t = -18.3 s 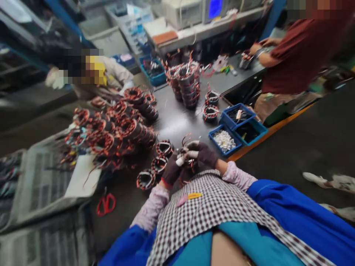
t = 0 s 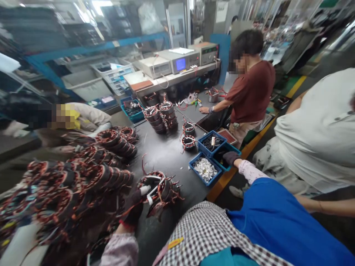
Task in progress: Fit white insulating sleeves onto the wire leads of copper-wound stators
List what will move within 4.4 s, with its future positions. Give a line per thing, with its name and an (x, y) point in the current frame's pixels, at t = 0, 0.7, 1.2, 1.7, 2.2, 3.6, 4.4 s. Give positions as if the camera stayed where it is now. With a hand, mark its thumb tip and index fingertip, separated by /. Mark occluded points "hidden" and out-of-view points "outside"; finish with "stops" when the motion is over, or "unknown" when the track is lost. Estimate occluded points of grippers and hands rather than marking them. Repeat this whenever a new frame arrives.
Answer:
copper-wound stator: (165, 192) (168, 188) (167, 182) (166, 183) (165, 182) (165, 184) (165, 185)
thin black sleeve: hidden (157, 170) (149, 177) (164, 169) (170, 176) (162, 178) (172, 176)

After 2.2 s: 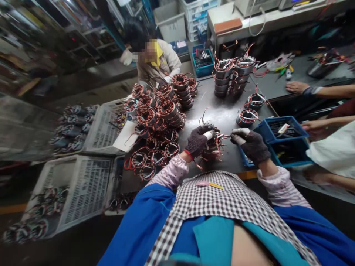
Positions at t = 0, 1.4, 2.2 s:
left hand: (219, 133)/(214, 130) (223, 133)/(217, 125) (218, 130)/(209, 124)
right hand: (232, 135)/(230, 136) (226, 133)/(224, 124) (227, 137)/(227, 139)

